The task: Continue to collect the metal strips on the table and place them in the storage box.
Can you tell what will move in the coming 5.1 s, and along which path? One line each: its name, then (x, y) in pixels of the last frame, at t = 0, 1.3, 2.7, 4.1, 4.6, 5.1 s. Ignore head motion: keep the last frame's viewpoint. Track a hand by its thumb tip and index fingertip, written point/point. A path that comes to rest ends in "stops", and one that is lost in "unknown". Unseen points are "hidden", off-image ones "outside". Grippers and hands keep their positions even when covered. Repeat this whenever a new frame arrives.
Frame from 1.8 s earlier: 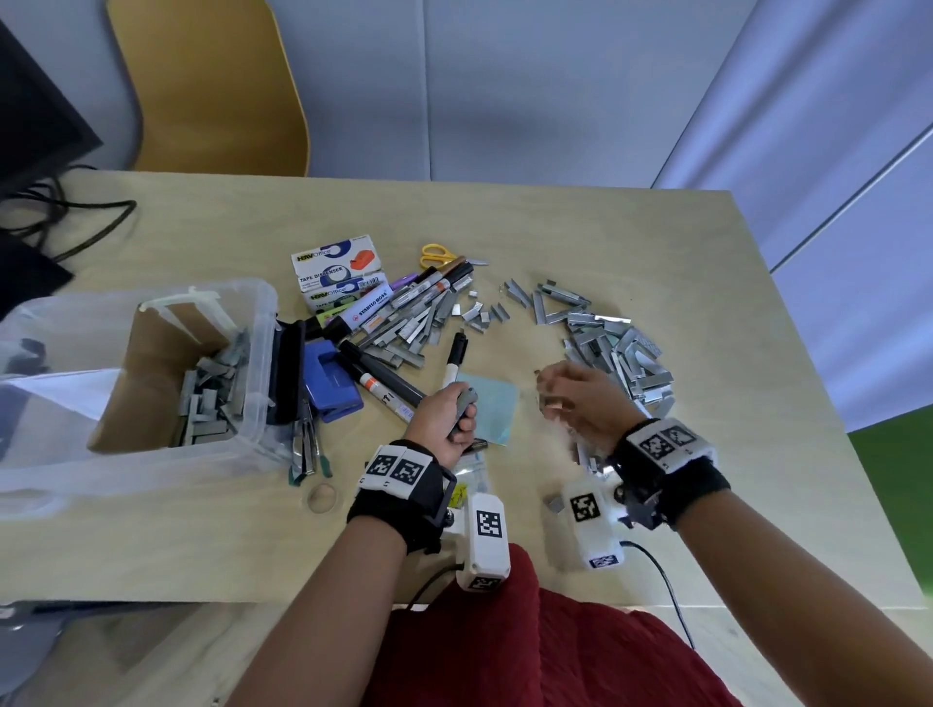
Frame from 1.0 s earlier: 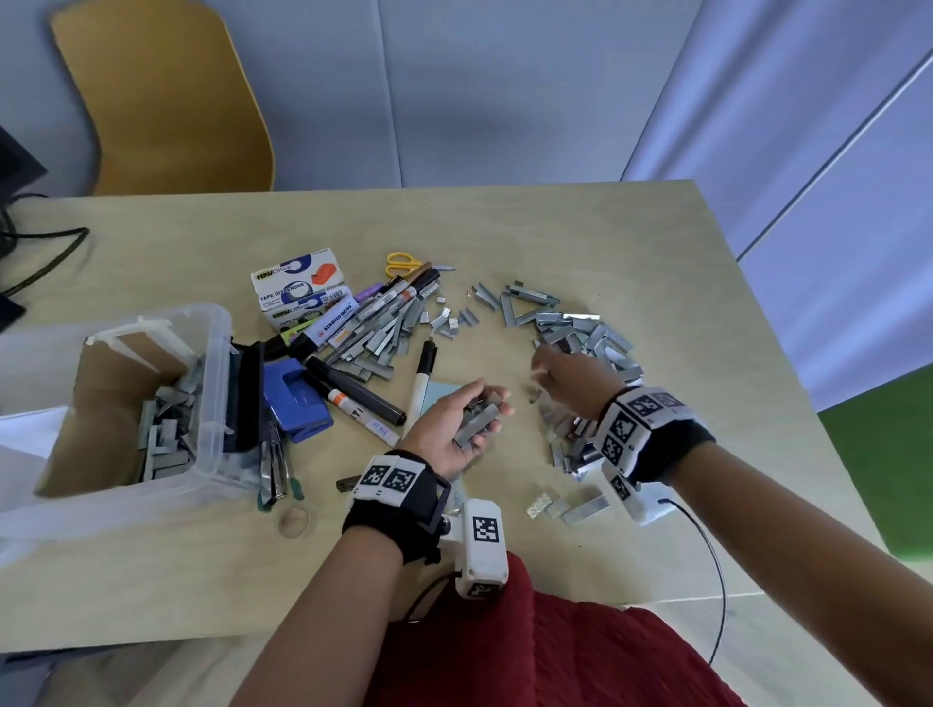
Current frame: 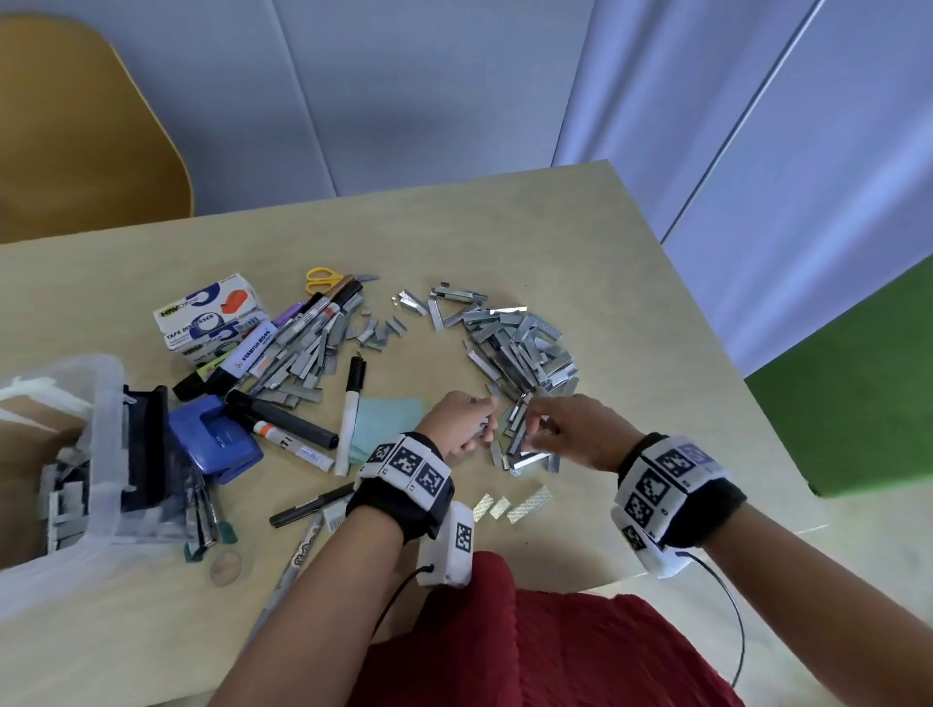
bunch of metal staple strips: (485, 427) hidden outside hidden hidden hidden
bunch of metal staple strips: hidden (564, 387) (178, 443) hidden hidden hidden
left hand: (495, 398)/(494, 429) (505, 396)/(478, 426) (7, 414)/outside (2, 417)/(46, 403) (434, 467)/(445, 467) (470, 481)/(479, 466)
right hand: (522, 439)/(529, 435) (539, 393)/(569, 411) (130, 410)/(104, 428) (143, 461)/(155, 464) (527, 496)/(512, 474) (518, 477)/(519, 469)

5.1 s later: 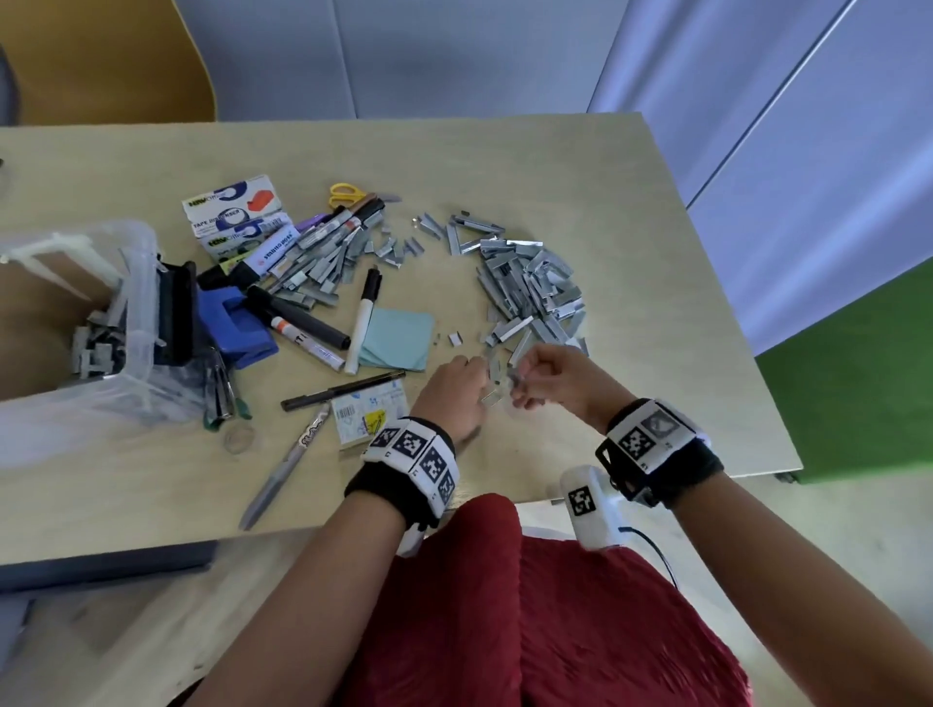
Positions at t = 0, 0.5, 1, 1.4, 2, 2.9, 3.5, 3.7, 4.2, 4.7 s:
bunch of metal staple strips: hidden (428, 344) (433, 351) (436, 356) (441, 363) (448, 375) (446, 391) (445, 386) (456, 373) (436, 367)
left hand: (472, 392)/(481, 380) (423, 332)/(440, 325) (438, 320)/(432, 327) (460, 327)/(445, 330) (440, 336)/(458, 346) (444, 342)/(466, 353) (444, 352)/(449, 365) (439, 349)/(450, 362) (449, 342)/(467, 349) (429, 335)/(450, 345)
right hand: (518, 389)/(519, 378) (493, 395)/(480, 387) (543, 328)/(542, 333) (486, 370)/(498, 361) (487, 344)/(509, 357) (481, 359)/(483, 356) (512, 330)/(509, 327) (514, 354)/(517, 341) (480, 369)/(488, 366) (500, 333)/(490, 324)

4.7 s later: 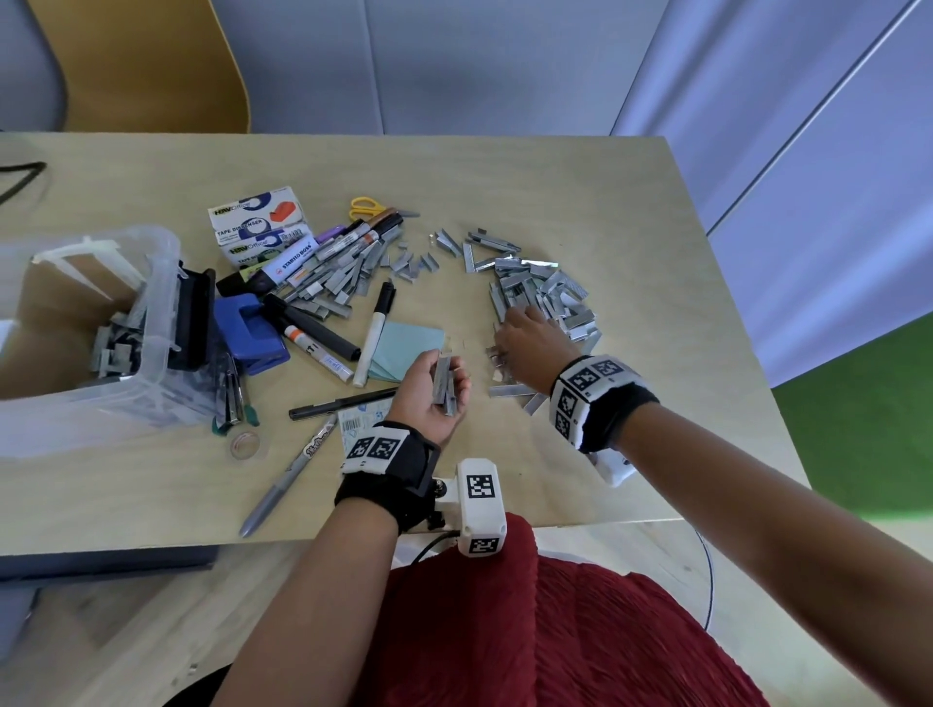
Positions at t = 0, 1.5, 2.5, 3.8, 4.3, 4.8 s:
bunch of metal staple strips: (443, 383) (451, 383) hidden (460, 286) (65, 227) (123, 298)
bunch of metal staple strips: hidden (541, 356) (565, 372) (530, 341) (307, 234) (189, 241)
left hand: (438, 351)/(458, 363) (459, 333)/(468, 365) (504, 356)/(489, 355) (465, 279)/(461, 297) (61, 176)/(56, 199) (141, 254)/(145, 264)
right hand: (509, 353)/(500, 343) (543, 329)/(544, 330) (555, 355)/(575, 371) (517, 356)/(527, 369) (274, 251)/(296, 262) (161, 255)/(181, 259)

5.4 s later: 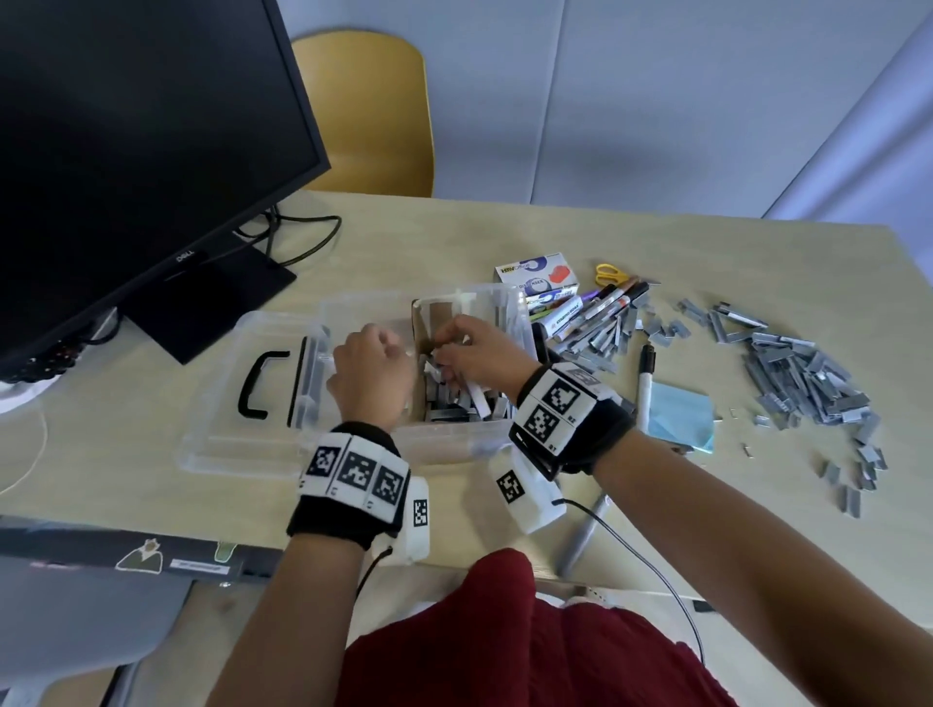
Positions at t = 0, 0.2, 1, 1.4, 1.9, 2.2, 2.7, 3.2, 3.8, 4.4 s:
bunch of metal staple strips: hidden hidden hidden hidden hidden hidden hidden (611, 308) (595, 324) hidden
left hand: (387, 343)/(402, 341) (387, 353)/(401, 342) (402, 330)/(411, 321) (576, 272)/(587, 271) (610, 325)/(590, 321) (612, 342)/(585, 315) (611, 337)/(592, 326) (606, 297)/(623, 283) (588, 297)/(612, 296) (628, 315)/(613, 302)
right hand: (434, 352)/(430, 352) (445, 330)/(468, 314) (493, 336)/(466, 330) (637, 314)/(619, 315) (654, 325)/(627, 320) (651, 322)/(626, 313) (657, 331)/(656, 328) (646, 310)/(674, 306) (637, 342)/(653, 345) (682, 315)/(703, 328)

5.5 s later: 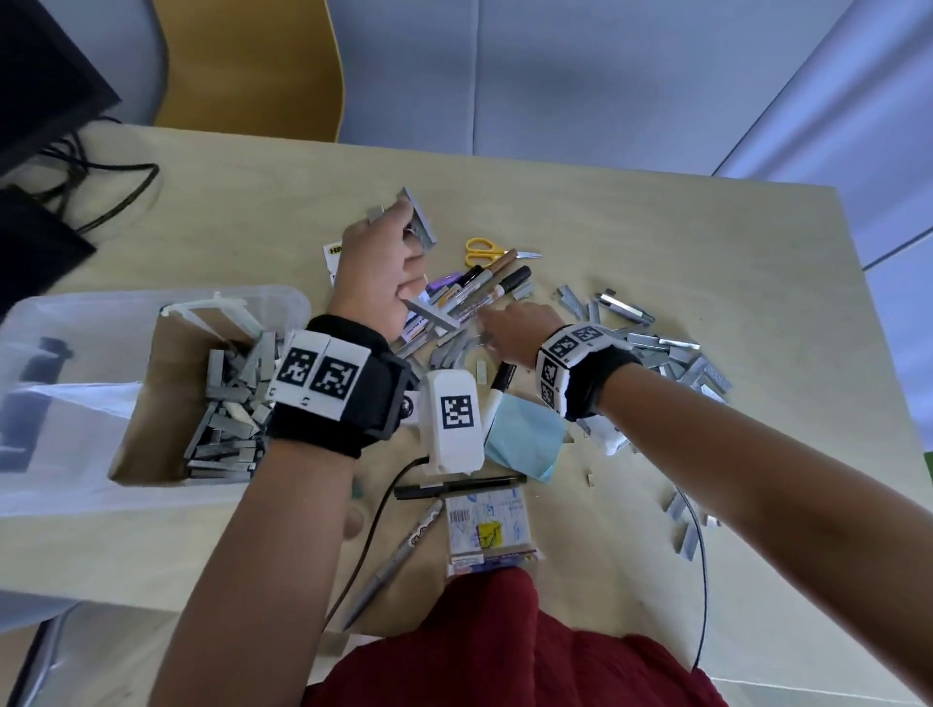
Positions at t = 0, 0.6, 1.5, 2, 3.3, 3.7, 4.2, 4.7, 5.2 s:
bunch of metal staple strips: (420, 262) (230, 307) hidden hidden hidden hidden hidden hidden hidden
bunch of metal staple strips: hidden (426, 305) (192, 395) (167, 382) hidden hidden hidden hidden hidden
bunch of metal staple strips: hidden hidden hidden hidden (523, 340) (514, 338) (513, 345) (512, 352) (511, 360)
bunch of metal staple strips: hidden hidden hidden hidden hidden hidden hidden (411, 347) (412, 304)
left hand: (405, 199)/(407, 224) (194, 245)/(196, 274) (98, 329)/(128, 317) (124, 367)/(160, 359) (461, 355)/(438, 310) (469, 367)/(453, 324) (432, 322)/(444, 324) (393, 324)/(390, 305) (422, 319)/(422, 326)
right hand: (488, 330)/(486, 320) (429, 295)/(418, 317) (194, 374)/(174, 377) (205, 381)/(169, 382) (524, 344)/(525, 351) (501, 355)/(521, 368) (495, 362)/(495, 364) (451, 402)/(457, 391) (487, 336)/(490, 341)

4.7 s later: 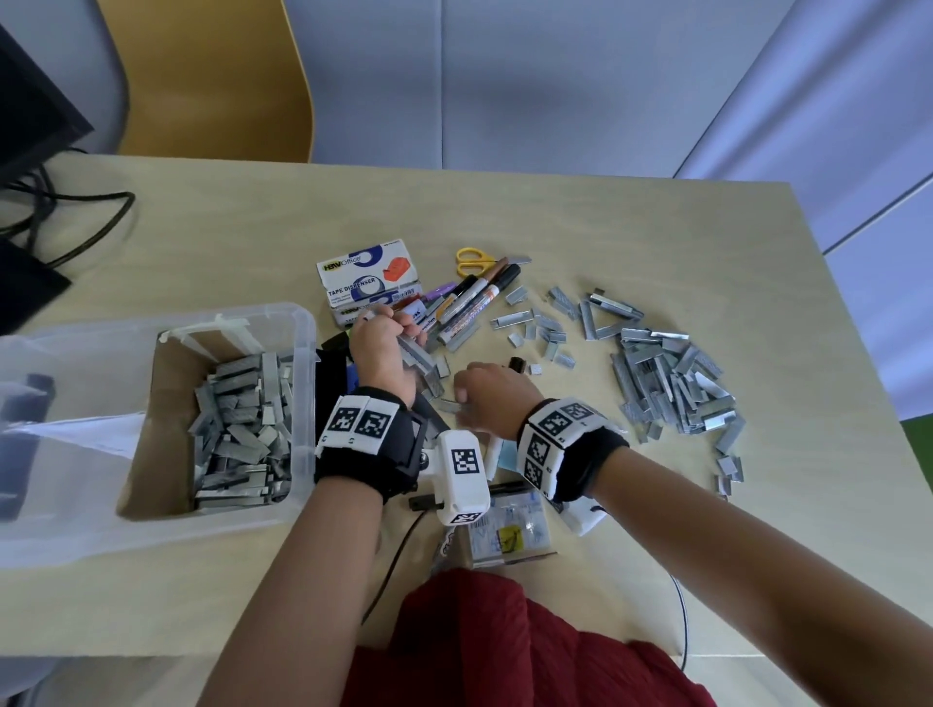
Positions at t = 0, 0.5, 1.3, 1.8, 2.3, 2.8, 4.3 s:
bunch of metal staple strips: (518, 354) (518, 361) (501, 360) (545, 322) (552, 304) hidden (316, 414)
bunch of metal staple strips: (415, 357) (414, 315) hidden hidden (448, 364) hidden (275, 375)
left hand: (394, 336)/(393, 316) (424, 328)/(426, 335) (429, 358)/(419, 357) (444, 350)/(428, 327) (481, 290)/(471, 313) (473, 313)/(470, 304) (248, 301)/(278, 320)
right hand: (458, 409)/(462, 399) (493, 339)/(497, 345) (479, 343)/(489, 352) (531, 298)/(543, 312) (534, 285)/(543, 295) (520, 312)/(514, 307) (302, 379)/(315, 426)

